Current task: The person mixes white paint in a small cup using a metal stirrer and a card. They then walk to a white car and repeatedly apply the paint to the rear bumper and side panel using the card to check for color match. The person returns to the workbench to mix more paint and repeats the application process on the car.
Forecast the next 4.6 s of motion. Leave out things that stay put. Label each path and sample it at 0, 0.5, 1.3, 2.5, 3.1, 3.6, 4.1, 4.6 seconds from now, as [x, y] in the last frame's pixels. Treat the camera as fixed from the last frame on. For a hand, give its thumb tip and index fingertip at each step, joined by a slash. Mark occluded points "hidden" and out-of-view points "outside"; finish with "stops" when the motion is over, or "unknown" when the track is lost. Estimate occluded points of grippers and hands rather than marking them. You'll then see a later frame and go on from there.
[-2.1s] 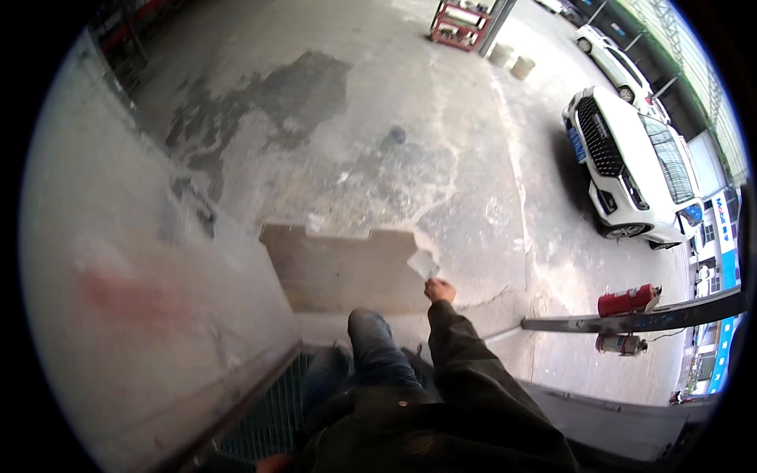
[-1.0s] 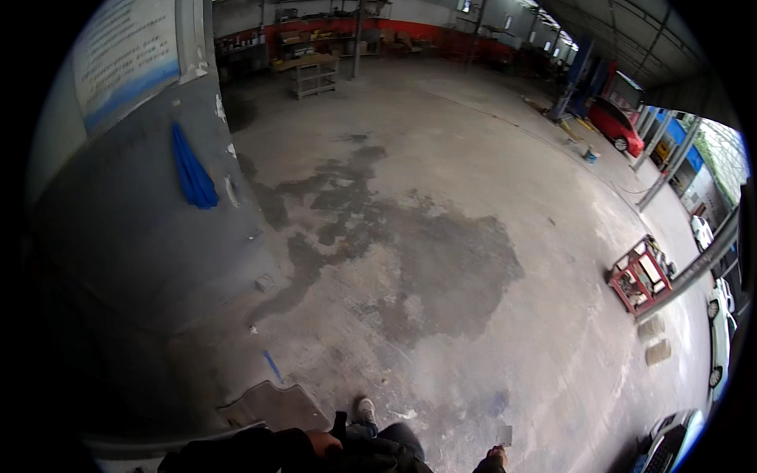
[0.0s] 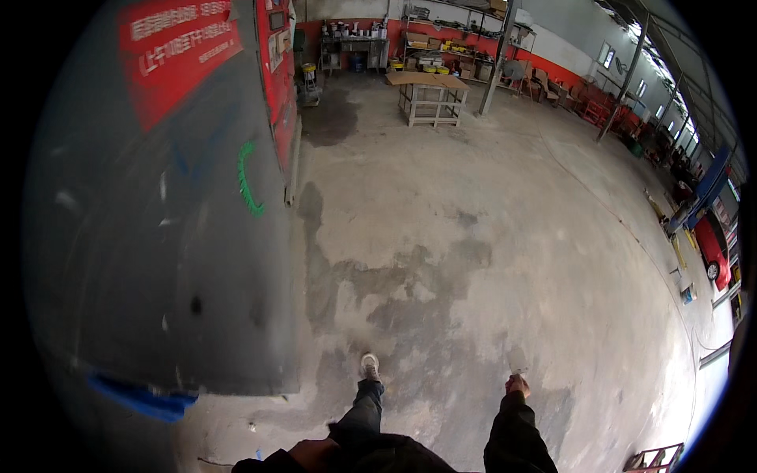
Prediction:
small white test card: [518, 361] [494, 308] [412, 100] [390, 61] [377, 53] [344, 44] [311, 45] hidden
left hand: [332, 463]/[339, 451] [355, 290]/[350, 287] [367, 116]/[365, 116] [360, 60]/[358, 62] [358, 53]/[356, 54] [342, 49]/[341, 49] stops
right hand: [516, 376]/[516, 380] [493, 316]/[493, 318] [415, 103]/[415, 105] [392, 62]/[392, 62] [380, 53]/[380, 53] [347, 45]/[347, 45] [315, 46]/[315, 46] [308, 40]/[305, 42]

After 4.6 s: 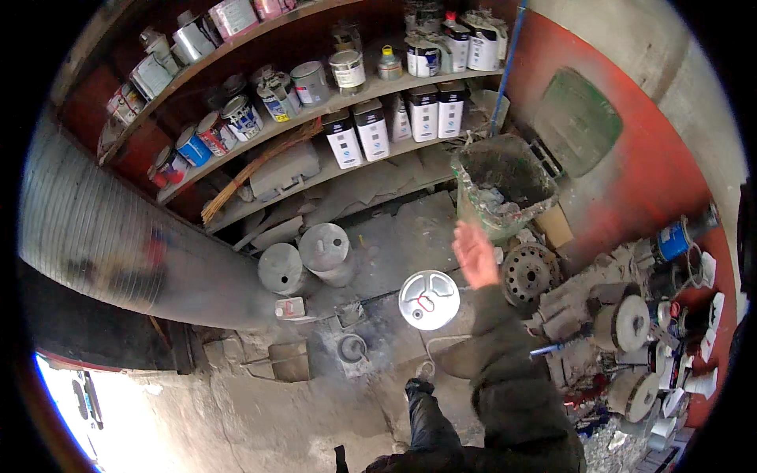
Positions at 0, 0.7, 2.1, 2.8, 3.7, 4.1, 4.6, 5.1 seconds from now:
small cup of white paint: outside outside outside outside outside outside outside [125, 453]
left hand: [351, 465]/[344, 463] outside outside outside outside outside [151, 468]/[149, 470] [125, 448]/[126, 451]
right hand: [482, 235]/[472, 225] outside outside unknown

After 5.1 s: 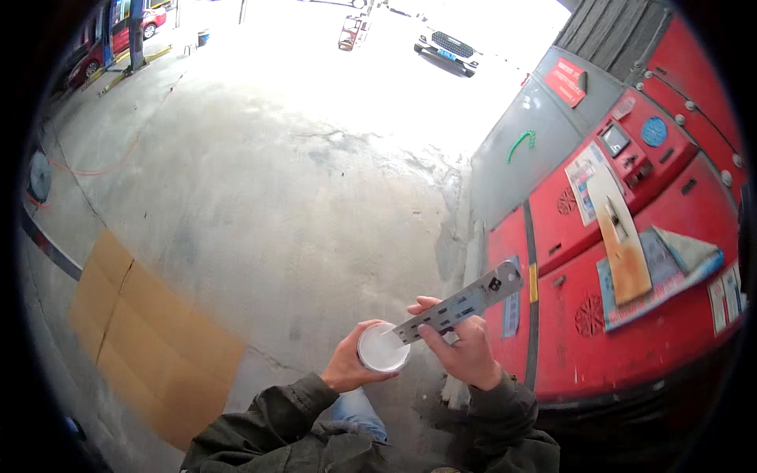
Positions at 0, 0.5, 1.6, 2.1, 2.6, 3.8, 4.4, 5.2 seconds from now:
small cup of white paint: [383, 348] [432, 147] [460, 61] [466, 52] [479, 56] [517, 74] [540, 90] [575, 111]
flat metal stirrer: [458, 305] [465, 119] [472, 45] [479, 46] [488, 48] [528, 71] [551, 88] [582, 113]
left hand: [397, 374]/[384, 323] [443, 159]/[429, 138] [463, 63]/[461, 59] [469, 54]/[468, 52] [481, 57]/[480, 55] [517, 74]/[518, 75] [539, 90]/[542, 91] [574, 111]/[577, 113]
right hand: [422, 330]/[422, 309] [457, 125]/[458, 125] [466, 47]/[466, 47] [474, 48]/[474, 48] [485, 49]/[486, 49] [523, 70]/[524, 71] [545, 86]/[546, 87] [578, 113]/[580, 115]

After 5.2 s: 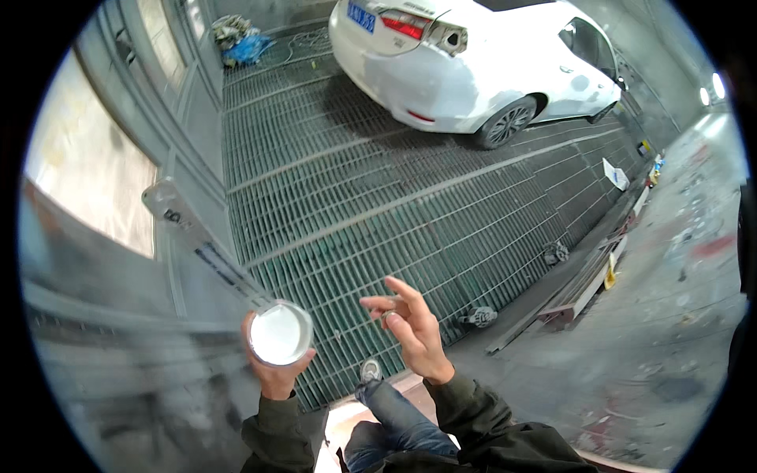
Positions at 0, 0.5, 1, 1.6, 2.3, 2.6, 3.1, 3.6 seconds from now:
small cup of white paint: [279, 335] [204, 171] [215, 57] [224, 17] outside outside outside outside
flat metal stirrer: [207, 248] [167, 94] [208, 24] [210, 10] outside outside outside outside
left hand: [314, 353]/[260, 310] [213, 184]/[196, 154] [222, 57]/[212, 54] [233, 14]/[218, 20] outside outside outside outside
right hand: [393, 319]/[388, 283] [370, 158]/[361, 148] [332, 82]/[324, 80] [287, 5]/[284, 4] outside outside outside/[324, 0] [339, 4]/[337, 6]

